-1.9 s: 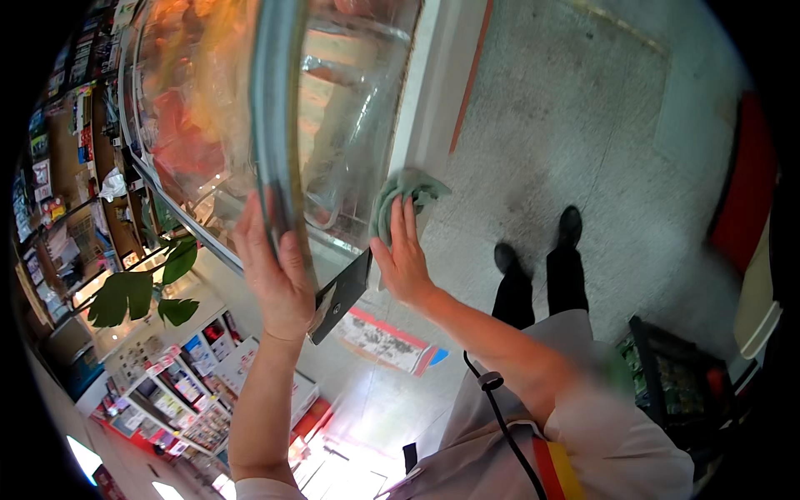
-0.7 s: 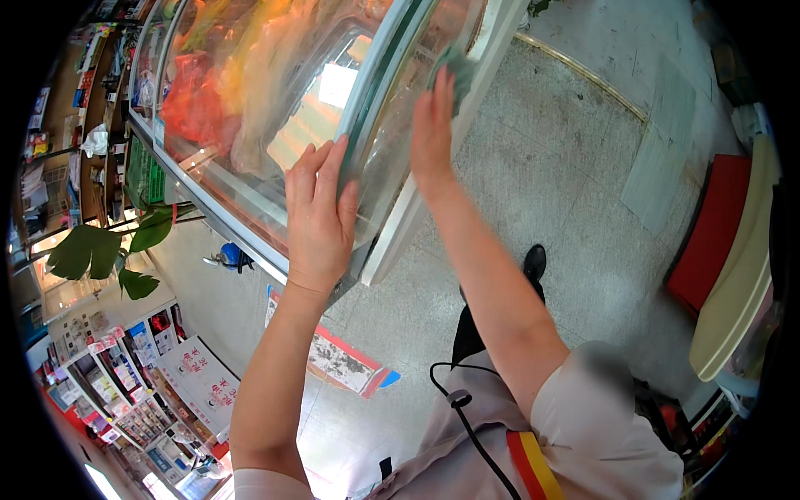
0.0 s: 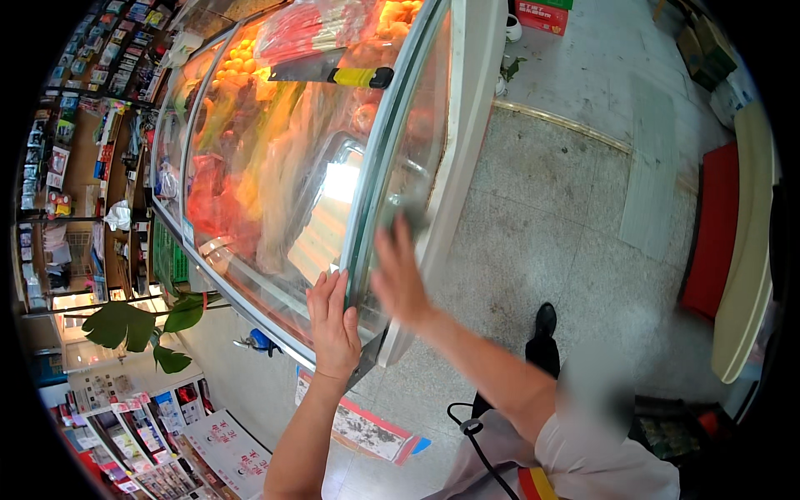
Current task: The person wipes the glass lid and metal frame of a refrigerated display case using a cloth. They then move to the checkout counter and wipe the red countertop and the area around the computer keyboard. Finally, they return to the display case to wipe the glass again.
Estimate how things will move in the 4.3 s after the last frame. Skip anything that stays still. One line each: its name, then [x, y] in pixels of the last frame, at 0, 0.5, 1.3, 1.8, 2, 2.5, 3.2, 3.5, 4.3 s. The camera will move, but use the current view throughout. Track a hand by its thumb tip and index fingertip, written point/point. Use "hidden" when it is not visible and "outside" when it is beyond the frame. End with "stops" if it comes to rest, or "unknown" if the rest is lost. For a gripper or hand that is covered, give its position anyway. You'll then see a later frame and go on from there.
green cleaning cloth: [405, 220] [452, 87] [453, 113] [453, 147] [459, 194] [429, 199] [405, 293] [461, 125] [465, 194]
green-edged glass panel: [408, 169] [408, 169] [408, 169] [408, 169] [408, 169] [408, 169] [408, 169] [408, 169] [447, 174]
right hand: [368, 270]/[374, 225] [413, 113]/[427, 81] [445, 143]/[445, 109] [444, 174]/[448, 142] [468, 176]/[455, 159] [446, 231]/[436, 218] [427, 297]/[414, 281] [452, 147]/[449, 125] [459, 194]/[445, 170]

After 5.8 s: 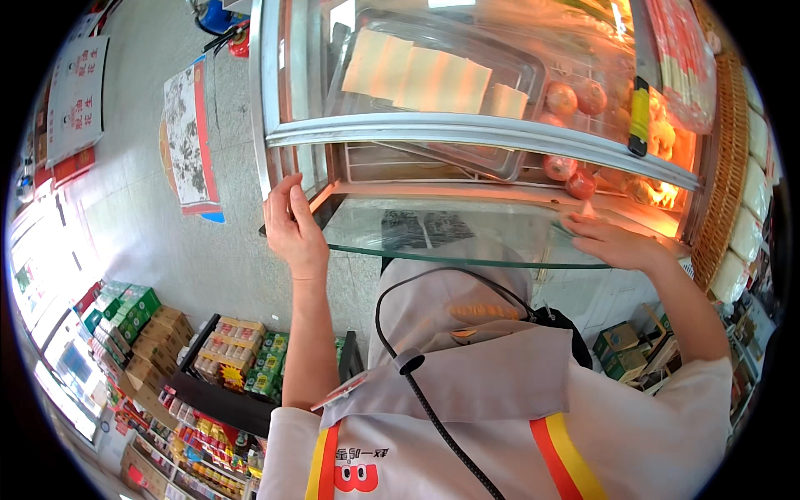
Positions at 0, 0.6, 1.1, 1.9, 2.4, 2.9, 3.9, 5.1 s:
green cleaning cloth: [571, 222] [563, 212] [476, 194] [395, 212] [395, 221] [349, 226] [465, 234] [356, 223]
right hand: [575, 243]/[564, 223] [558, 226]/[553, 213] [481, 210]/[472, 194] [402, 222]/[393, 203] [415, 246]/[395, 222] [370, 261]/[353, 229] [484, 269]/[460, 228] [369, 279]/[369, 228]

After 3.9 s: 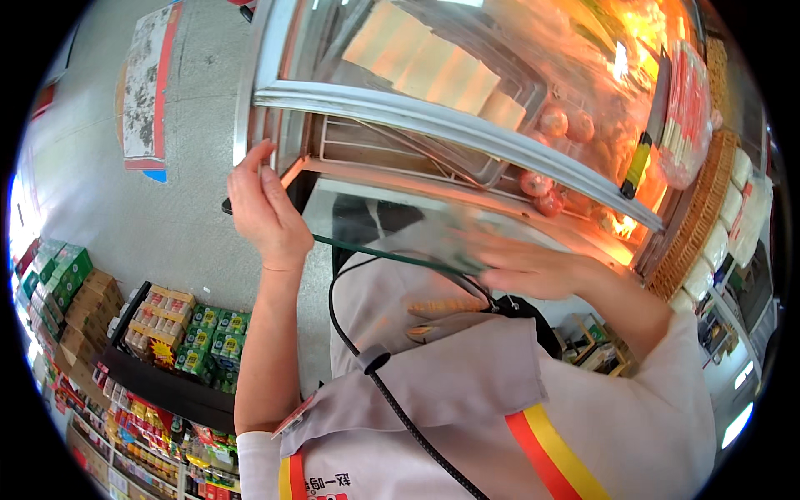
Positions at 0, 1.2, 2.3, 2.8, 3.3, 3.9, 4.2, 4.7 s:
green cleaning cloth: [459, 242] [343, 213] [520, 225] [580, 248] [570, 241] [517, 212] [353, 171] [445, 191]
green-edged glass panel: [438, 235] [460, 234] [462, 244] [465, 243] [470, 243] [450, 237] [437, 232] [426, 231]
right hand: [480, 283]/[450, 234] [358, 282]/[351, 219] [512, 236]/[504, 218] [574, 259]/[574, 240] [574, 260]/[563, 237] [511, 224]/[495, 202] [344, 190]/[342, 177] [439, 202]/[426, 196]

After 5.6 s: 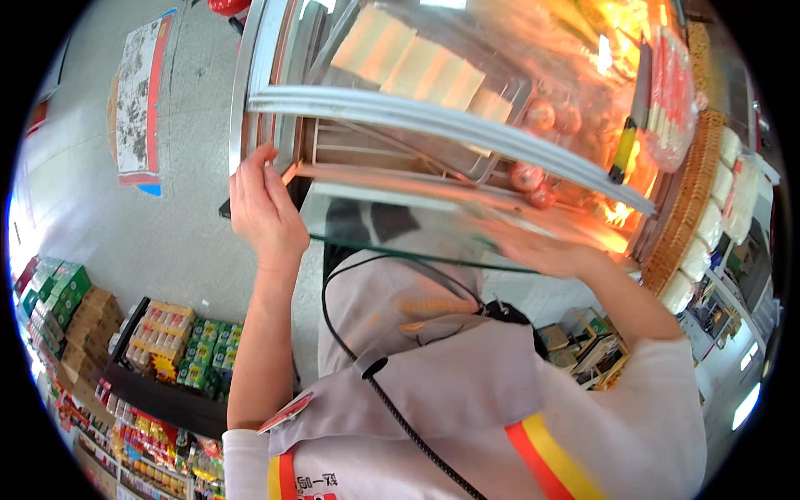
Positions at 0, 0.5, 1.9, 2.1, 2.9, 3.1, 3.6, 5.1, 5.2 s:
green cleaning cloth: [479, 230] [359, 212] [588, 245] [443, 210] [521, 225] [543, 226] [580, 227] [307, 191] [322, 209]
green-edged glass panel: [435, 231] [441, 233] [471, 243] [464, 246] [470, 248] [468, 247] [460, 241] [433, 231] [443, 232]
left hand: [269, 168]/[274, 148] [267, 165]/[272, 145] [253, 166]/[258, 148] [251, 168]/[257, 149] [248, 170]/[254, 150] [247, 172]/[252, 152] [255, 170]/[260, 155] [269, 162]/[273, 142] [267, 161]/[269, 141]
right hand: [499, 251]/[469, 222] [388, 239]/[363, 214] [587, 247]/[578, 240] [471, 229]/[451, 230] [521, 228]/[500, 219] [545, 224]/[542, 224] [565, 228]/[564, 225] [325, 224]/[313, 200] [343, 244]/[325, 212]

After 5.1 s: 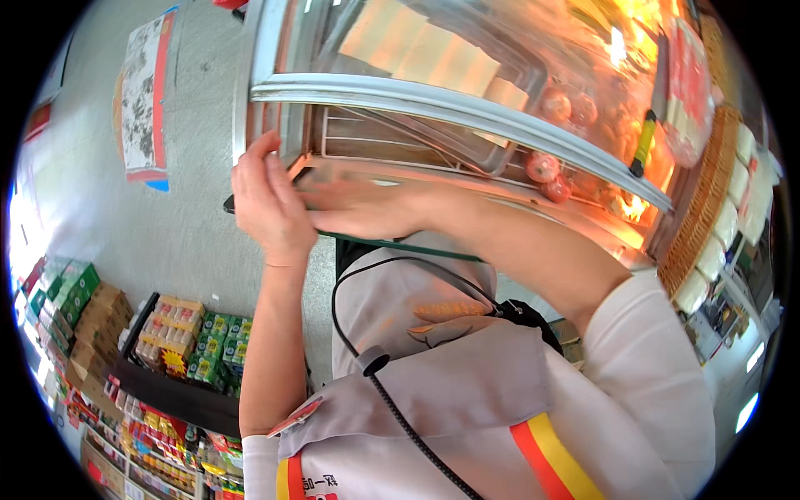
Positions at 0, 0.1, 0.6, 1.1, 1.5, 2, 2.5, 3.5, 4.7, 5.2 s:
green cleaning cloth: [312, 187] [329, 207] [607, 253] [383, 302] [593, 279] [369, 218] [428, 235] [533, 234] [500, 245] [487, 246]
green-edged glass panel: [448, 225] [459, 225] [487, 223] [499, 181] [491, 161] [477, 157] [474, 175] [467, 164] [476, 170] [483, 169]
left hand: [270, 160]/[273, 139] [267, 159]/[269, 139] [272, 154]/[275, 132] [309, 149]/[314, 131] [320, 152]/[326, 136] [320, 154]/[326, 136] [337, 152]/[341, 139] stops
right hand: [333, 222]/[321, 196] [353, 243]/[332, 209] [585, 252]/[584, 241] [397, 301]/[396, 271] [604, 283]/[608, 262] [307, 227]/[372, 213] [399, 226]/[456, 224] [498, 216]/[535, 221] [455, 244]/[496, 238] [452, 240]/[492, 237]

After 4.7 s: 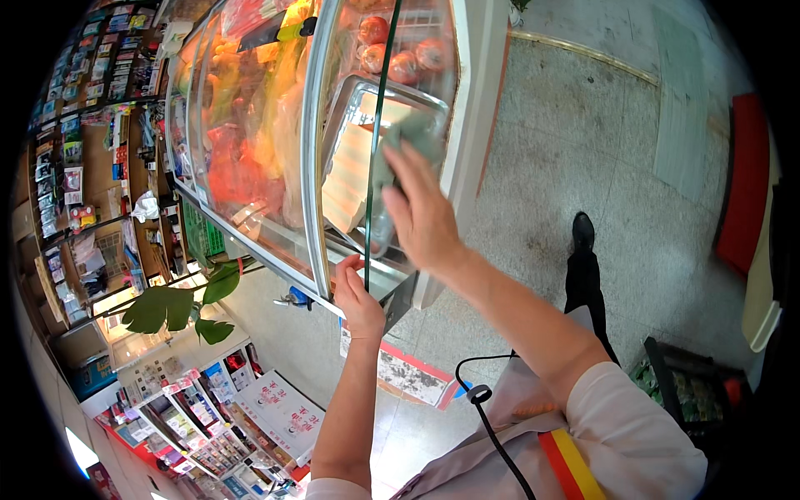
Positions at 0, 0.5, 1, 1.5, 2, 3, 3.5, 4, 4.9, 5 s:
green cleaning cloth: [406, 150] [414, 161] [389, 203] [442, 190] [410, 188] [409, 108] [385, 190] [398, 218] hidden hidden
green-edged glass panel: [412, 144] [412, 136] [409, 124] [399, 141] [405, 150] [408, 151] [416, 135] stops
right hand: [388, 204]/[389, 161] [389, 206]/[389, 165] [377, 235]/[373, 190] [409, 208]/[429, 170] [380, 220]/[395, 166] [362, 190]/[381, 128] [379, 250]/[374, 226] [394, 258]/[402, 249] [390, 217]/[395, 208] [378, 227]/[387, 217]

